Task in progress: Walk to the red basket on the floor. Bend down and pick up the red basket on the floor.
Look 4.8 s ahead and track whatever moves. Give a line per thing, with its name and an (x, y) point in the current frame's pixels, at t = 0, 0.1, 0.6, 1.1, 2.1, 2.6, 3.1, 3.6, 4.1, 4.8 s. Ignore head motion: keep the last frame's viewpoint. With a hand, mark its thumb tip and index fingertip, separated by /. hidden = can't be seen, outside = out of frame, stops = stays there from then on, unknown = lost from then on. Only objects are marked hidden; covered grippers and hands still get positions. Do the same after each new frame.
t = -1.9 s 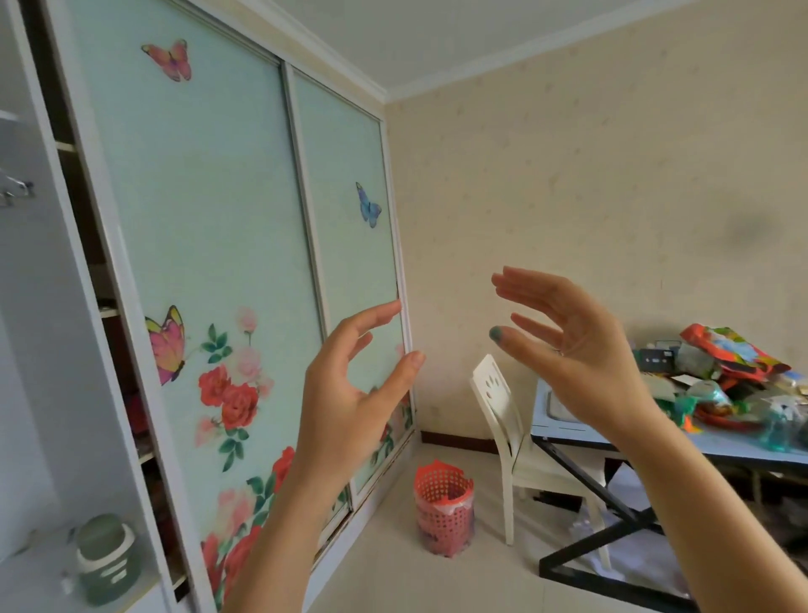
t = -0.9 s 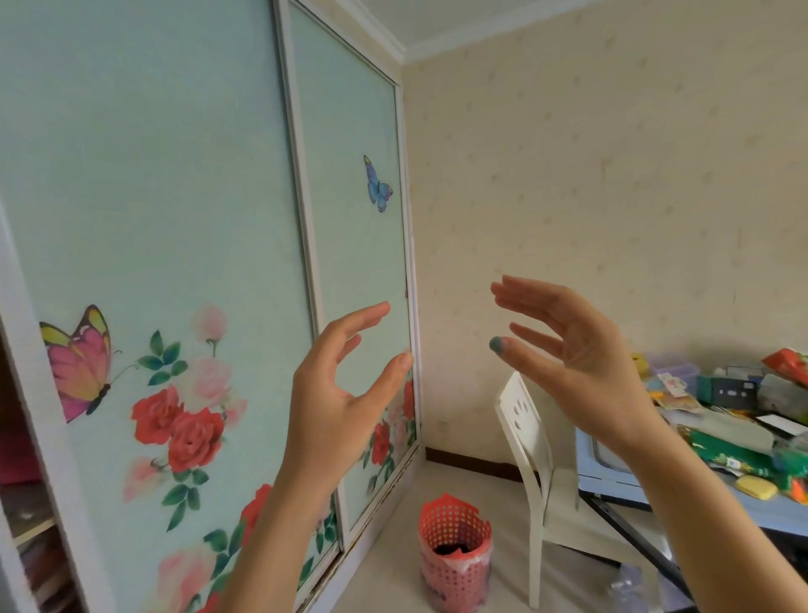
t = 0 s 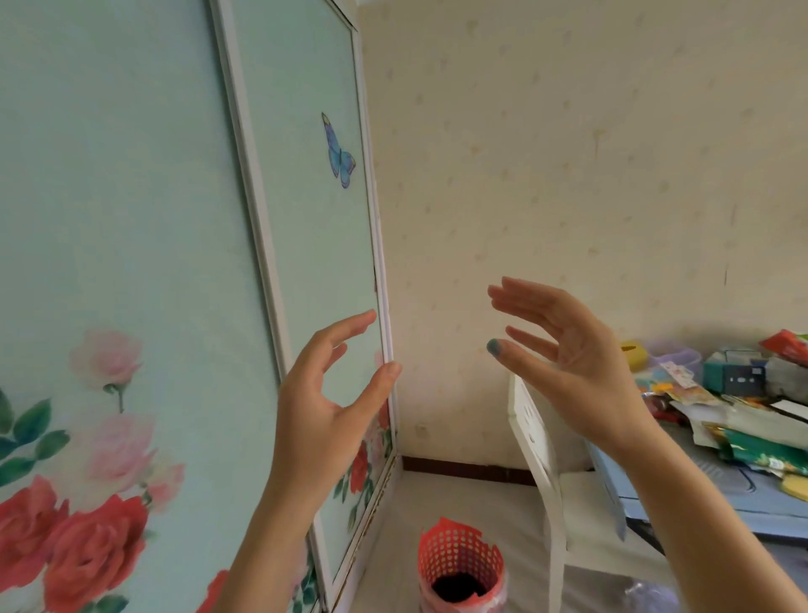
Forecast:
left hand: (393, 365)/(375, 316) (381, 356)/(366, 311) (371, 302)/(361, 276) (371, 288)/(365, 268) (381, 285)/(380, 274) (397, 332)/(397, 323) (415, 405)/(414, 399) (422, 443)/(420, 440) (425, 477)/(423, 472) (428, 531)/(417, 525)
right hand: (495, 345)/(499, 282) (471, 339)/(479, 282) (411, 287)/(418, 258) (406, 280)/(411, 257) (405, 283)/(411, 268) (423, 331)/(430, 321) (440, 395)/(450, 391) (452, 450)/(460, 443) (461, 484)/(470, 480) (480, 537)/(495, 534)

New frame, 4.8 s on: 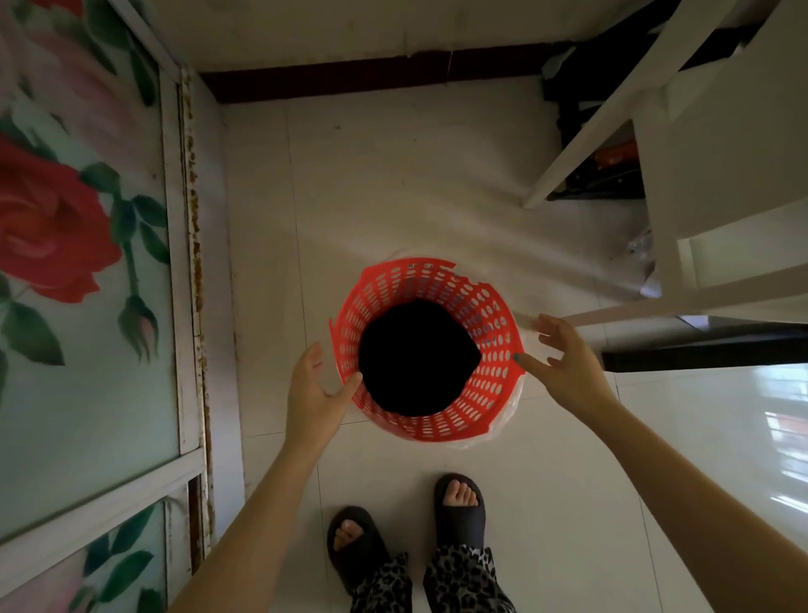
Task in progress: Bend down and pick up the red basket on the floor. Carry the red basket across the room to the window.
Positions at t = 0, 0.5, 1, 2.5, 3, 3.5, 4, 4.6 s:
left hand: (365, 372)/(323, 342) (381, 369)/(347, 346) (378, 377)/(374, 370) outside unknown
right hand: (511, 356)/(534, 319) (490, 353)/(517, 327) (491, 347)/(505, 333) outside unknown

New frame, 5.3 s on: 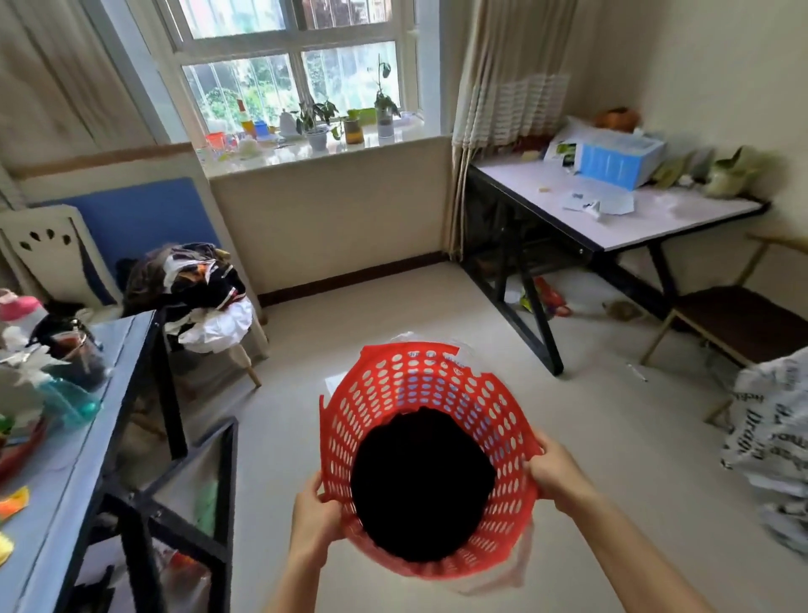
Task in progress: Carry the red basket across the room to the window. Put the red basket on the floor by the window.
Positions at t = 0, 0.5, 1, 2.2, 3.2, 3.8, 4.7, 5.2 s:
red perforated plastic basket: (428, 463) (374, 361) (344, 294) (359, 199) (373, 197) (375, 234) (383, 282) (381, 295)
left hand: (354, 493)/(343, 466) (308, 381)/(311, 361) (287, 318)/(292, 297) (324, 210)/(330, 196) (348, 204)/(350, 194) (347, 246)/(352, 233) (361, 288)/(361, 283) (362, 301)/(359, 301)
right hand: (515, 457)/(503, 438) (452, 362)/(440, 347) (398, 287)/(391, 280) (388, 198)/(392, 193) (402, 202)/(403, 194) (403, 240)/(399, 231) (408, 286)/(407, 281) (405, 296)/(405, 293)

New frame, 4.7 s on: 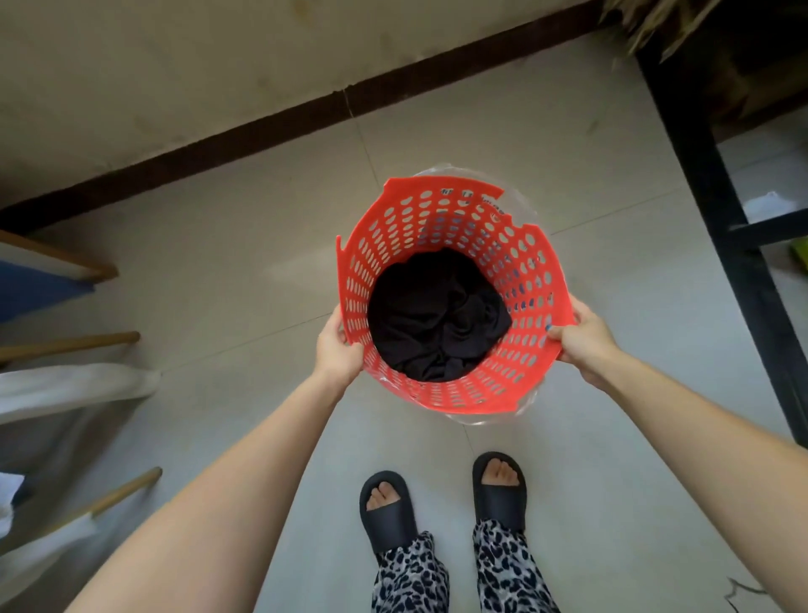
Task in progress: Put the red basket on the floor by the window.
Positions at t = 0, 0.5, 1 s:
red perforated plastic basket: (452, 298) (437, 323) (441, 330)
left hand: (371, 341)/(363, 300) (372, 353)/(359, 332) (364, 360)/(356, 344)
right hand: (551, 340)/(543, 290) (525, 350)/(519, 313) (523, 356)/(525, 330)

